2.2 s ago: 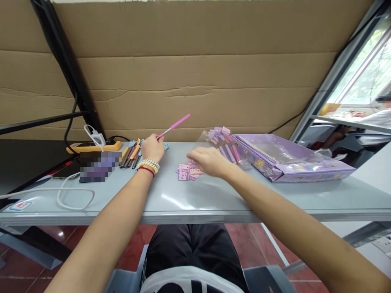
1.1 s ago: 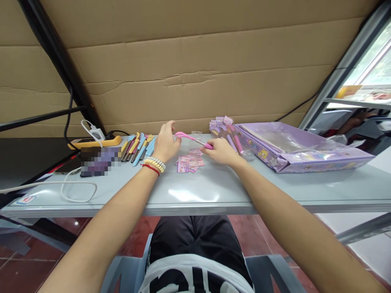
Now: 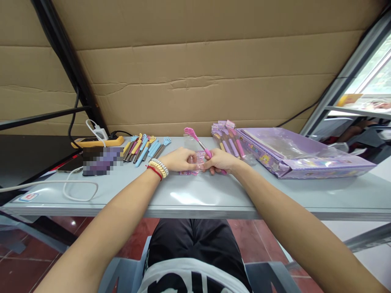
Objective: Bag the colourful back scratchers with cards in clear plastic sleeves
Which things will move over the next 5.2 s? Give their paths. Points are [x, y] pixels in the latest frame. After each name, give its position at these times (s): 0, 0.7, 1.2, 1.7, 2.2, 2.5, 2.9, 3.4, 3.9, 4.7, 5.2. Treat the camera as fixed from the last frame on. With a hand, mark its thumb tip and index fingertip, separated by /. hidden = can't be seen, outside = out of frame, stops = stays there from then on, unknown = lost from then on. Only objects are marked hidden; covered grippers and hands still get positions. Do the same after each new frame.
pink back scratcher: [204, 149] [205, 141] [218, 133] [218, 134] [211, 139] [211, 139] [212, 139] [211, 138] [222, 131] [211, 150] [203, 154]
clear plastic sleeve: [192, 148] [172, 146] [164, 146] [160, 147] [159, 147] [159, 148] [159, 148] [159, 148] [152, 147] [154, 147] [159, 147]
left hand: [201, 168]/[194, 166] [197, 167]/[195, 165] [193, 161]/[198, 142] [191, 155]/[194, 144] [195, 155]/[197, 146] [196, 157]/[197, 146] [197, 158]/[196, 146] [194, 155]/[195, 149] [178, 148]/[180, 143] [180, 151]/[184, 145] [188, 155]/[192, 152]
right hand: [200, 171]/[209, 164] [205, 161]/[210, 158] [207, 151]/[218, 148] [204, 154]/[215, 144] [204, 155]/[205, 140] [203, 154]/[205, 139] [199, 156]/[204, 141] [198, 153]/[205, 148] [221, 137]/[227, 146] [215, 154]/[220, 155] [202, 157]/[203, 148]

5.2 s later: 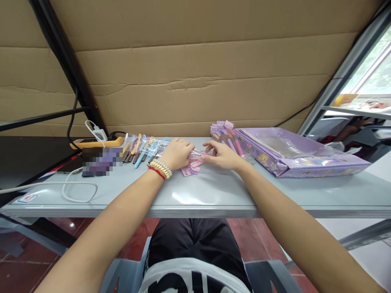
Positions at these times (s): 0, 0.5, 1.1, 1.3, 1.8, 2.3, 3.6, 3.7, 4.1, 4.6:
pink back scratcher: [202, 154] [200, 142] [196, 142] [190, 141] [186, 135] [185, 136] [185, 136] [185, 138] [183, 134] [183, 133]
clear plastic sleeve: [159, 147] [169, 121] [165, 120] [158, 121] [162, 115] [173, 125] [181, 130] stops
left hand: [187, 155]/[191, 152] [196, 144]/[190, 136] [189, 132]/[185, 135] [178, 129]/[176, 131] [190, 140]/[187, 139] [196, 147]/[192, 143] [196, 138]/[191, 142] [195, 139]/[191, 143] [196, 141]/[190, 140] [196, 143]/[189, 139]
right hand: [202, 157]/[202, 148] [204, 147]/[204, 149] [200, 151]/[201, 147] [202, 155]/[203, 148] [201, 154]/[206, 144] [201, 158]/[205, 147] [199, 161]/[196, 140] [199, 161]/[195, 142] [197, 161]/[194, 146] [195, 158]/[196, 161]

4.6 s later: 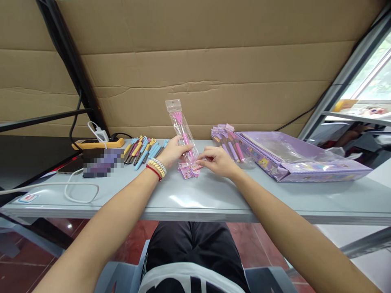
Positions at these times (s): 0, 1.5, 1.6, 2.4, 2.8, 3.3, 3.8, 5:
pink back scratcher: [184, 136] [203, 138] [202, 136] [187, 131] [186, 132] [185, 131] [187, 131] [198, 139]
clear plastic sleeve: [183, 133] [204, 133] [202, 132] [187, 126] [186, 127] [186, 125] [190, 124] [205, 132]
small pink printed card: hidden hidden hidden hidden hidden [191, 166] [193, 166] [231, 130]
left hand: [197, 146]/[190, 142] [204, 161]/[204, 146] [203, 160]/[202, 145] [186, 151]/[187, 145] [184, 152]/[186, 146] [179, 150]/[182, 144] [179, 150]/[183, 143] [181, 153]/[189, 149]
right hand: [196, 161]/[197, 163] [198, 160]/[199, 154] [200, 155]/[201, 154] [197, 167]/[194, 160] [190, 166]/[187, 162] [191, 170]/[187, 166] [189, 171]/[190, 165] [228, 133]/[226, 139]

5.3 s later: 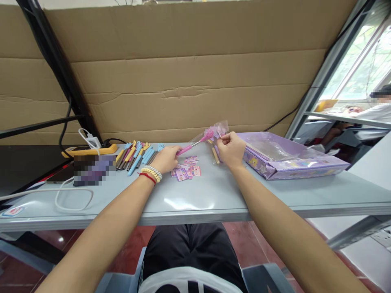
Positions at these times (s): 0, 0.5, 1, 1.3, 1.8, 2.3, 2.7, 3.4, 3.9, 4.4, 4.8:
pink back scratcher: [194, 144] [195, 147] [193, 147] [189, 146] [190, 147] [190, 147] [189, 147] [192, 148] [192, 148] [192, 147] [179, 126]
clear plastic sleeve: [200, 139] [200, 144] [199, 144] [195, 144] [196, 145] [195, 145] [194, 145] [196, 147] [196, 147] [197, 145] [180, 123]
small pink printed card: [220, 137] [230, 130] [233, 131] [230, 135] [230, 137] [228, 135] [224, 135] [225, 136] [227, 135] [226, 126] [193, 91]
left hand: [174, 158]/[182, 154] [173, 161]/[182, 153] [171, 155]/[180, 152] [168, 152]/[174, 150] [169, 152]/[175, 150] [170, 153]/[177, 151] [170, 153]/[177, 151] [172, 155]/[179, 154] [173, 156]/[181, 155] [179, 158]/[184, 155] [186, 150]/[183, 140]
right hand: [220, 140]/[222, 141] [230, 137]/[233, 138] [235, 134]/[238, 135] [232, 139]/[235, 139] [230, 140]/[236, 140] [224, 140]/[227, 132] [227, 138]/[224, 130] [227, 137]/[228, 135] [224, 136]/[226, 139] [228, 132]/[233, 130] [200, 159]/[202, 151]

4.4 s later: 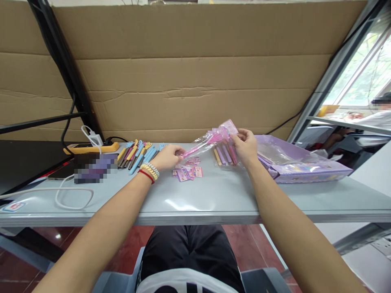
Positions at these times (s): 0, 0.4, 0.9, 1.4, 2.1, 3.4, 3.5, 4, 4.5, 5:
pink back scratcher: [200, 147] [191, 126] [189, 136] [192, 139] [219, 135] [229, 143] [233, 147] stops
clear plastic sleeve: [205, 146] [192, 123] [189, 132] [190, 135] [217, 133] [228, 141] [232, 146] stops
small pink printed card: [229, 128] [199, 92] [188, 104] [181, 112] [205, 117] [224, 131] stops
left hand: [182, 159]/[186, 156] [189, 150]/[186, 141] [194, 157]/[192, 152] [201, 159]/[200, 161] [191, 149]/[190, 144] [182, 159]/[184, 157] [181, 159]/[184, 157] [185, 166]/[183, 165] stops
right hand: [231, 134]/[236, 132] [203, 160]/[205, 152] [194, 170]/[192, 165] [192, 167]/[205, 168] [224, 147]/[232, 152] [224, 150]/[225, 148] [218, 151]/[218, 151] [206, 164]/[206, 164] [204, 166]/[205, 164] [197, 178]/[199, 168]

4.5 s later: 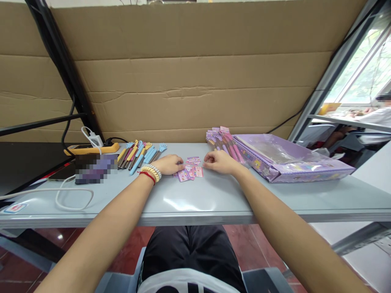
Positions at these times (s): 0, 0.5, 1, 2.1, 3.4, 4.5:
blue back scratcher with grey handle: [150, 156] [150, 156] [150, 156] [150, 156] [149, 153] [193, 157]
left hand: [185, 166]/[183, 165] [186, 167]/[183, 164] [186, 167]/[184, 166] [189, 178]/[184, 164] [159, 158]/[156, 155] [186, 157]/[187, 161]
right hand: [204, 165]/[205, 164] [198, 178]/[199, 168] [199, 179]/[201, 169] [203, 165]/[203, 164] [203, 164]/[205, 164] [203, 155]/[204, 147]

